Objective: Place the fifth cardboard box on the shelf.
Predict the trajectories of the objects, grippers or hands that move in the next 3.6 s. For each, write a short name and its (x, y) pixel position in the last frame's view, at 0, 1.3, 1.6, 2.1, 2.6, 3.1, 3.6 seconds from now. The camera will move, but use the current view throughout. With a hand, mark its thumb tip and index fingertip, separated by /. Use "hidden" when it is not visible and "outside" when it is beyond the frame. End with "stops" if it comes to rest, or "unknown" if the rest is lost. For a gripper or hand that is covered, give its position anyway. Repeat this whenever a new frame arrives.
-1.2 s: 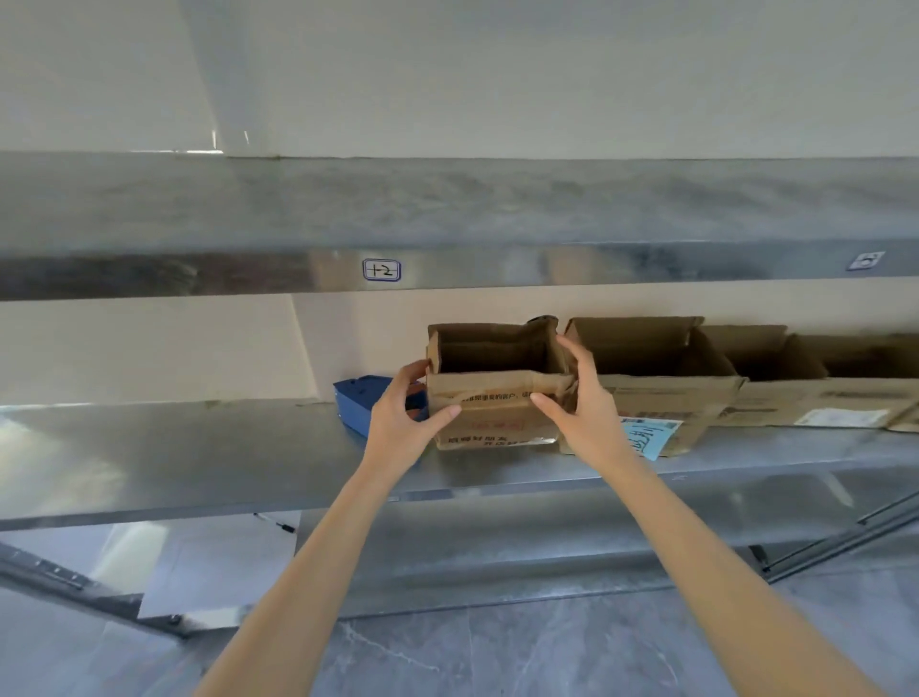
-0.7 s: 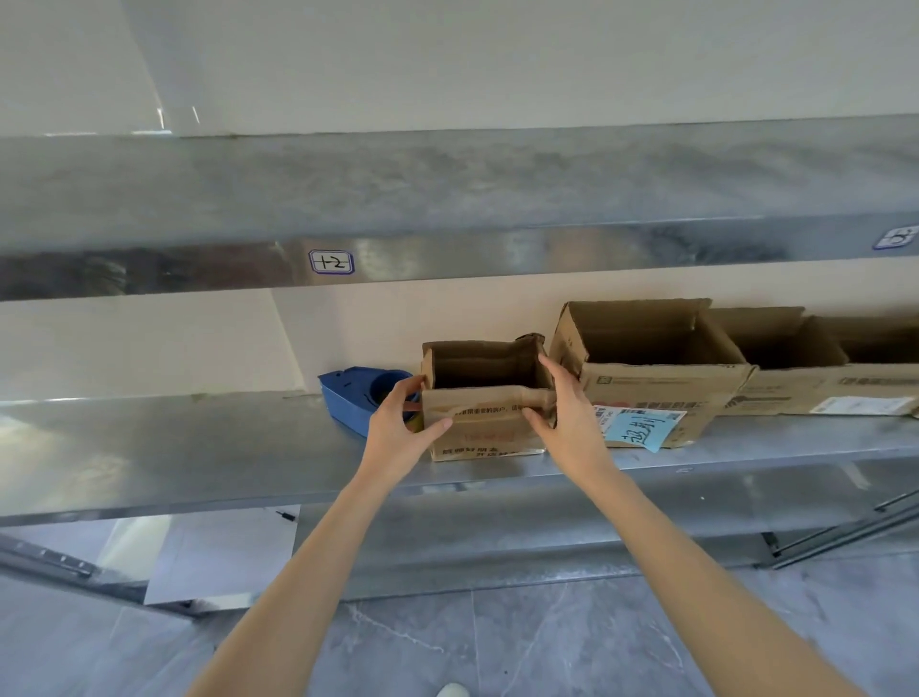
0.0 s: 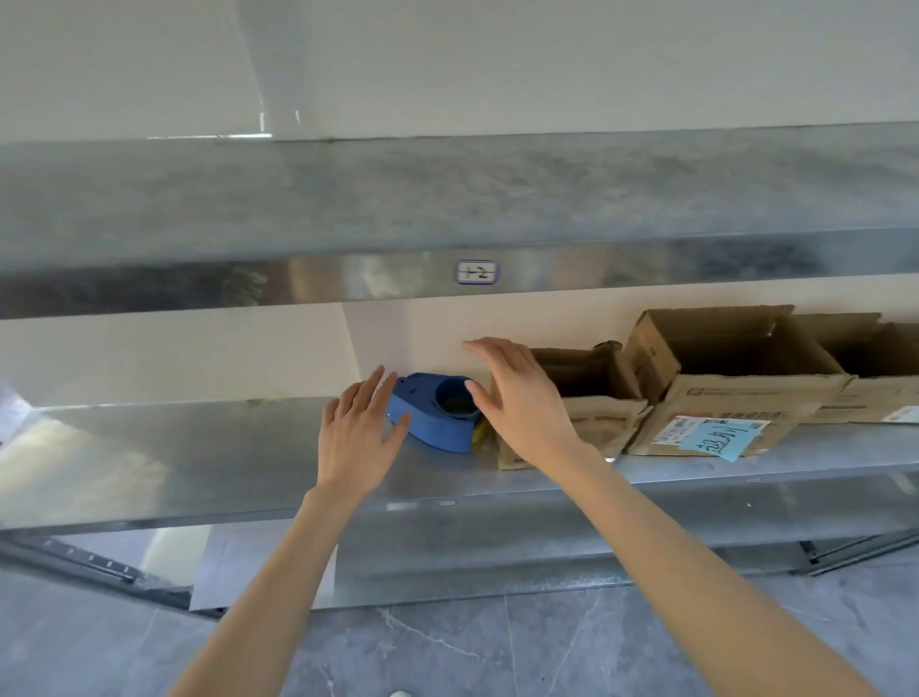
small open cardboard box: (577, 405) (577, 405) (577, 405) (562, 408) (548, 412) (554, 412) (563, 426)
blue tape dispenser: (435, 411) (345, 418) (333, 412) stops
left hand: (404, 413)/(389, 372) (301, 411)/(288, 367) (407, 413)/(399, 363) (542, 439)/(533, 390) (521, 433)/(509, 390) (512, 438)/(502, 375) (519, 424)/(498, 375)
right hand: (474, 381)/(469, 344) (339, 416)/(341, 357) (452, 384)/(476, 324) (627, 435)/(641, 377) (605, 442)/(602, 390) (601, 435)/(610, 384) (604, 425)/(612, 379)

